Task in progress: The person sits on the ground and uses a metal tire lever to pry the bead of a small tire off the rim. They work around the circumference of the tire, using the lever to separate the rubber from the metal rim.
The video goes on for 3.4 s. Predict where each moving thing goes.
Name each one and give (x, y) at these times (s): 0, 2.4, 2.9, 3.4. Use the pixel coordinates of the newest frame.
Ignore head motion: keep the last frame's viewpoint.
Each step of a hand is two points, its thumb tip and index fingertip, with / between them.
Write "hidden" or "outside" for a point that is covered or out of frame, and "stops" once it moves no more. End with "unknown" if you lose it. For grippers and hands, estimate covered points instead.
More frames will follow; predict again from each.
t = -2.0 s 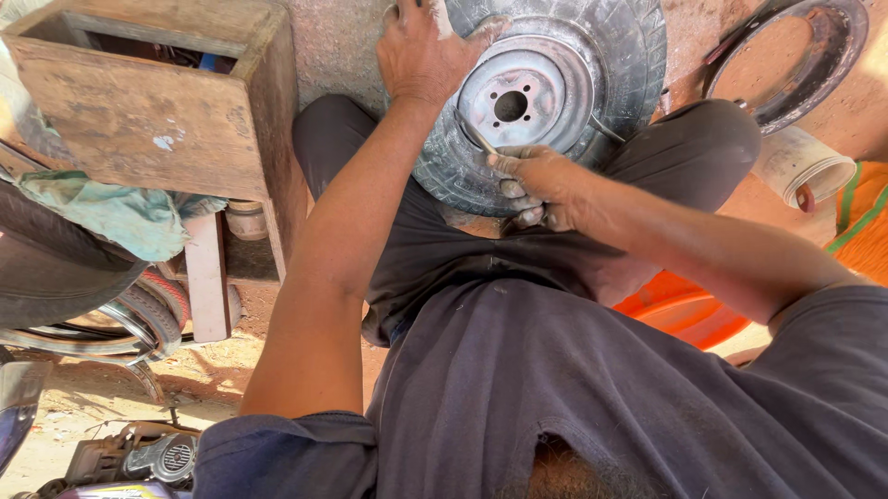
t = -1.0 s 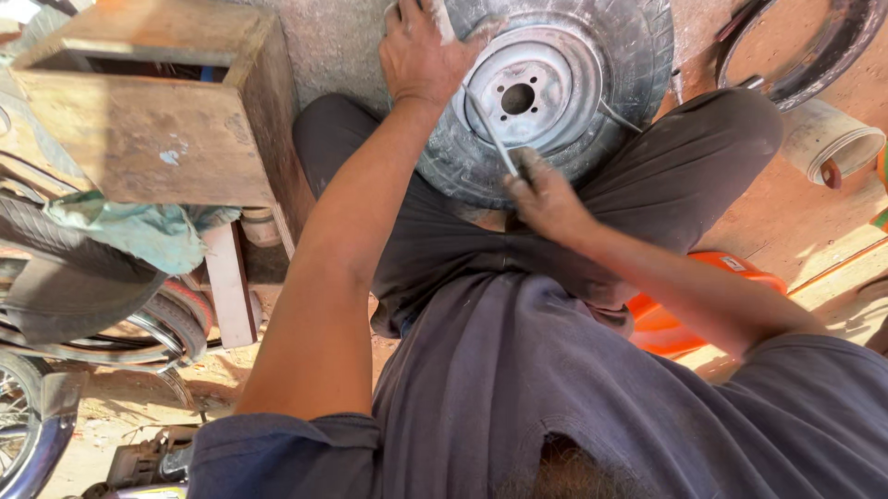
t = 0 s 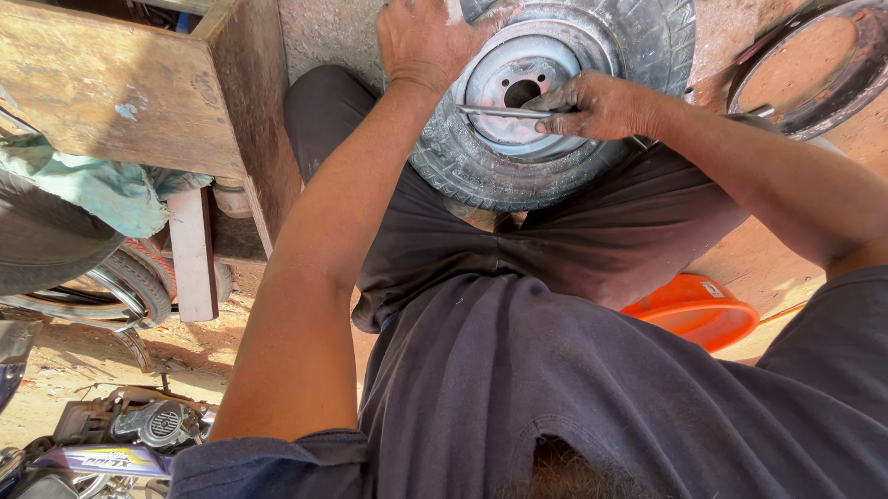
small tire on silver rim: (523, 94) (515, 132) (524, 121) (533, 110)
metal tire lever: (511, 112) hidden (596, 124) (524, 136)
left hand: (511, 23)/outside (490, 60)/outside unknown

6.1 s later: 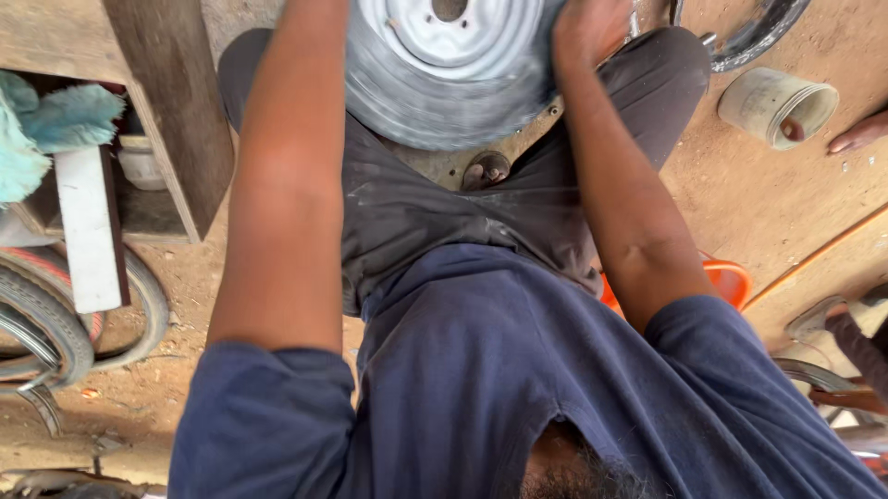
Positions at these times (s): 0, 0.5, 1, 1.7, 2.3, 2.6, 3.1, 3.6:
small tire on silver rim: (448, 14) (455, 14) (465, 14) (467, 2) outside outside outside outside
metal tire lever: hidden outside (453, 31) (462, 32) (450, 36) (426, 55) (408, 64) (405, 80)
right hand: outside (535, 16)/outside (496, 31)/(493, 18) (506, 30)/(498, 5) (472, 49)/(477, 52) (445, 68)/(447, 78) (421, 85)/(411, 99) (407, 114)/(402, 120)

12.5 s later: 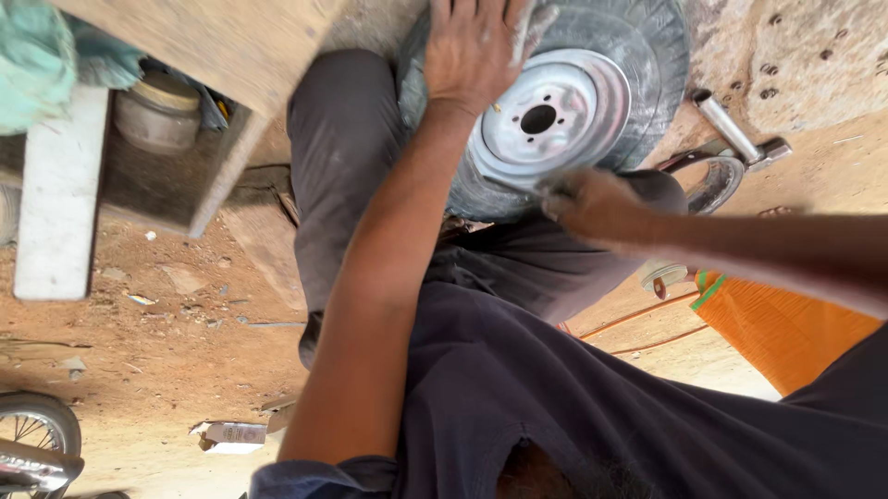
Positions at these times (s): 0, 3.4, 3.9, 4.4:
small tire on silver rim: (538, 119) hidden (601, 129) (584, 162)
metal tire lever: (513, 182) hidden (675, 181) (675, 181)
hammer with steel pipe handle: (731, 130) hidden hidden (828, 254)

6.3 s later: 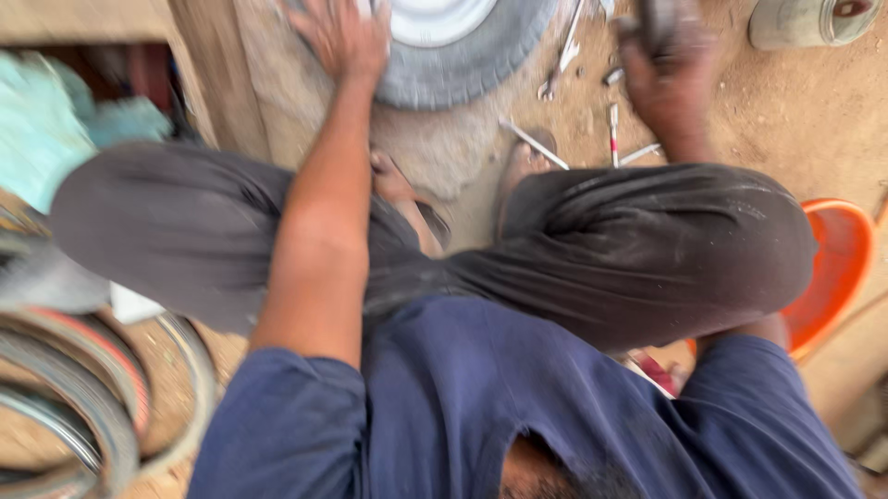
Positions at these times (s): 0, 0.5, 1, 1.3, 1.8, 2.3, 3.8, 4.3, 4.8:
hammer with steel pipe handle: (658, 25) (630, 114) (645, 96) (645, 96) (645, 96) (645, 96) (645, 96) (645, 96) hidden
right hand: (631, 48)/(657, 41) (587, 140)/(596, 159) (557, 155)/(566, 167) (590, 165)/(590, 178) (576, 198)/(574, 209) (558, 186)/(559, 196) (489, 90)/(490, 87) (646, 158)/(645, 147) (636, 108)/(711, 58)

